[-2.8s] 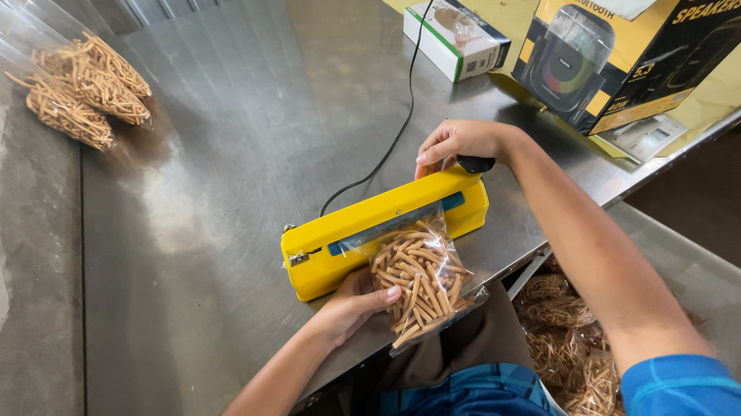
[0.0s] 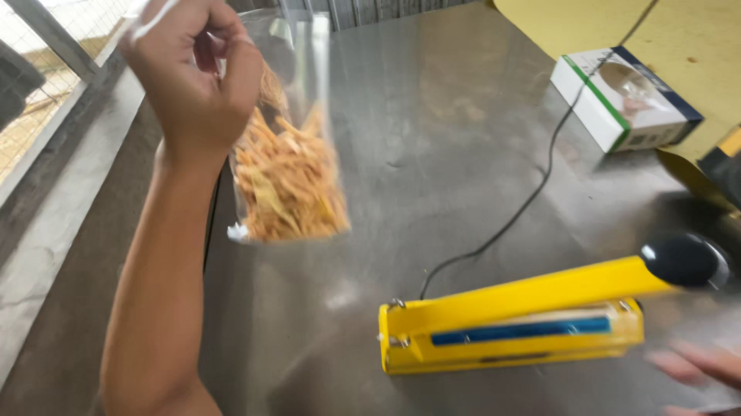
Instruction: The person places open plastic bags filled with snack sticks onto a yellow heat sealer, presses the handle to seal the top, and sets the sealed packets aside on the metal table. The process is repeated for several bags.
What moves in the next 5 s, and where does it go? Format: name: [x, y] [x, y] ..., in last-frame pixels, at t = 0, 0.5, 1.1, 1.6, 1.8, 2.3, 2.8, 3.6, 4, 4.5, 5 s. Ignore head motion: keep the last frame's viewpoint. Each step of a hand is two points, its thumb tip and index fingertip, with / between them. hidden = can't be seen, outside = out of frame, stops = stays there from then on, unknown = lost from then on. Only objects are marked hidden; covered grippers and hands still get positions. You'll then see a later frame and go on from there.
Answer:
clear bag of snack sticks: [287, 162] outside [539, 399] [543, 390] [548, 396] [531, 385] [549, 399] [539, 388] [545, 385] [562, 393] [554, 383]
left hand: [225, 48]/[232, 59] outside/[523, 414] [515, 408]/[518, 400] [513, 401]/[514, 381] outside/[546, 371] [543, 404]/[544, 389] outside/[505, 383] [503, 381]/[499, 367] [492, 382]/[487, 372] [464, 400]/[470, 372] [518, 391]/[518, 386]
right hand: [618, 394]/[682, 289] outside/[572, 379] outside [649, 408]/outside outside/[642, 392] [566, 379]/[555, 367] outside/[621, 352] [619, 379]/[606, 369] [660, 392]/[640, 380] [653, 400]/[634, 377] [586, 378]/[594, 353]

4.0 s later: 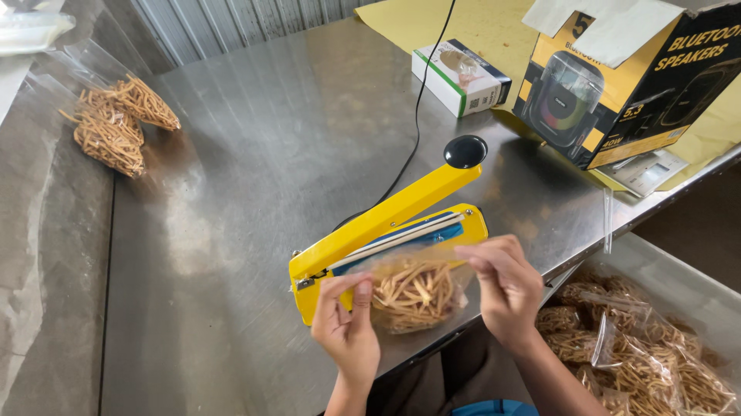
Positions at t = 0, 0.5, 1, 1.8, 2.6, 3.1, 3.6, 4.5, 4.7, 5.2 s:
clear bag of snack sticks: [417, 289] [433, 295] [430, 292] [421, 287] [436, 283] [428, 290] [413, 296] [420, 298] [422, 299] [420, 292]
left hand: [368, 283]/[363, 277] [343, 292]/[348, 276] [387, 286]/[387, 282] [391, 280]/[396, 275] [407, 273]/[403, 268] [377, 277]/[379, 269] [370, 290]/[367, 282] [384, 284]/[385, 283] [373, 291]/[370, 282] [376, 285]/[375, 279]
right hand: [471, 258]/[460, 256] [472, 268]/[461, 258] [444, 277]/[447, 260] [420, 263]/[432, 251] [490, 260]/[484, 255] [478, 256]/[472, 252] [434, 278]/[423, 246] [439, 272]/[422, 275] [473, 265]/[461, 254] [461, 261]/[452, 255]

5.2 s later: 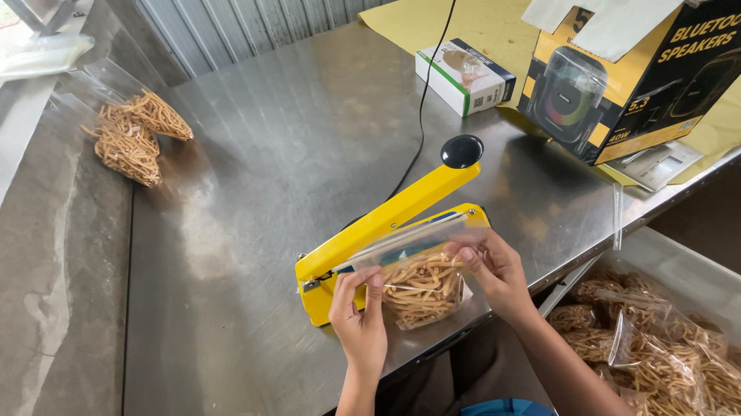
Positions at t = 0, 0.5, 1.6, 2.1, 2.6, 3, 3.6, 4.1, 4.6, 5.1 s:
yellow heat sealer with lever handle: [390, 240] [390, 240] [390, 240] [390, 240] [390, 240] [390, 240] [390, 240] [386, 257] stops
clear bag of snack sticks: [421, 282] [424, 283] [418, 282] [425, 303] [425, 303] [421, 300] [417, 293] [417, 303] [429, 299] [426, 300]
left hand: [377, 275]/[377, 270] [372, 278]/[371, 273] [363, 272]/[356, 261] [357, 272]/[352, 269] [385, 290]/[372, 312] [433, 325]/[393, 288] [425, 316]/[393, 284] [420, 322]/[401, 289] [410, 330]/[409, 288] [410, 334]/[408, 291]
right hand: [463, 250]/[453, 244] [472, 246]/[458, 241] [467, 229]/[465, 219] [468, 226]/[467, 222] [430, 215]/[435, 216] [431, 209]/[434, 207] [470, 84]/[469, 92] [412, 199]/[431, 208] [421, 195]/[438, 206] [420, 193]/[432, 207]

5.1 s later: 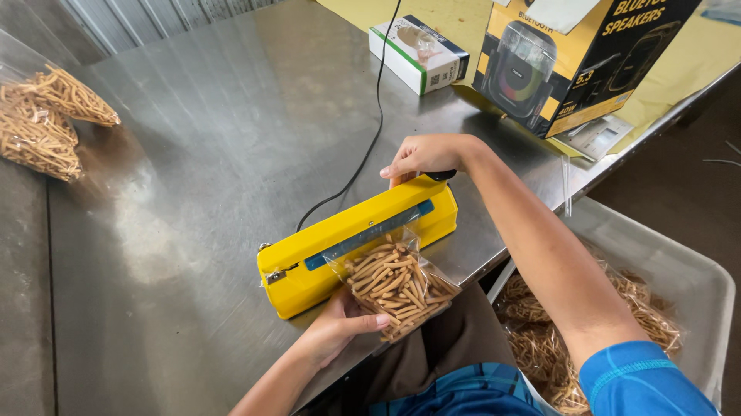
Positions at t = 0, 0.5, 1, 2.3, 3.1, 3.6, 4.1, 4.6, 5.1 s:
right hand: [385, 176]/[397, 190] [385, 177]/[397, 191] [384, 177]/[395, 192] [383, 176]/[398, 191] [383, 179]/[399, 193] [383, 177]/[398, 194] [384, 176]/[398, 193] [385, 177]/[398, 193] [394, 147]/[410, 165]

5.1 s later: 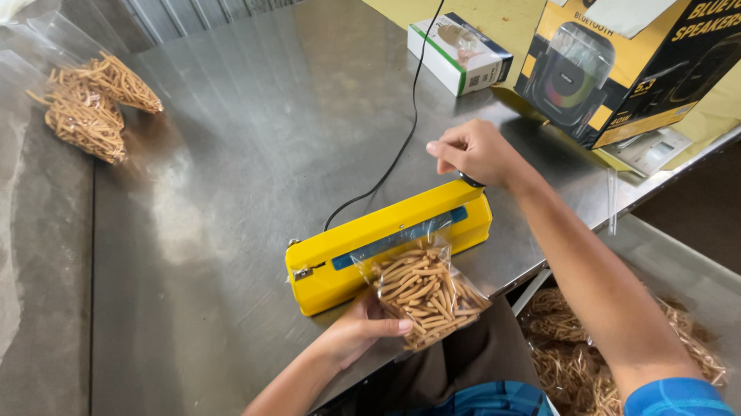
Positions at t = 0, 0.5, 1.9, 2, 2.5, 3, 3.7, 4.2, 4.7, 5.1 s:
yellow heat sealer with lever handle: [388, 239] [386, 233] [391, 220] stops
clear bag of snack sticks: [123, 82] [123, 82] [123, 82] [123, 82] [123, 82] [157, 100] [412, 298] [414, 274] stops
left hand: [404, 326]/[401, 280] [406, 330]/[406, 285] [312, 267]/[308, 268] [222, 184]/[214, 185] [131, 112]/[112, 83] [103, 36]/[108, 30] [372, 230]/[369, 198] [403, 270]/[401, 240] [416, 272]/[414, 259] [405, 273]/[407, 263]
right hand: [430, 150]/[445, 170] [480, 118]/[460, 130] unknown

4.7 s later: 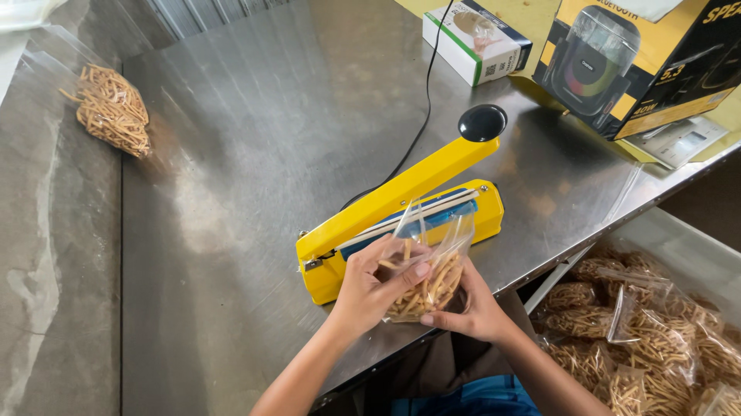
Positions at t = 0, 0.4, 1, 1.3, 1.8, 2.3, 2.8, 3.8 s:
clear bag of snack sticks: [426, 272] [426, 271] [421, 275] [412, 273] [424, 266] [427, 260] [431, 257] [450, 279]
left hand: [427, 267]/[426, 254] [416, 268]/[419, 257] [392, 276]/[368, 228] [368, 264]/[342, 250] [370, 260]/[367, 258] [364, 262]/[346, 254] [376, 262]/[362, 243] [385, 276]/[386, 274]
right hand: [426, 319]/[432, 250] [425, 318]/[433, 248] [462, 285]/[442, 244] [458, 245]/[445, 237] [484, 231]/[474, 231] [498, 223]/[507, 207] [484, 222]/[490, 210] [521, 232]/[520, 229]

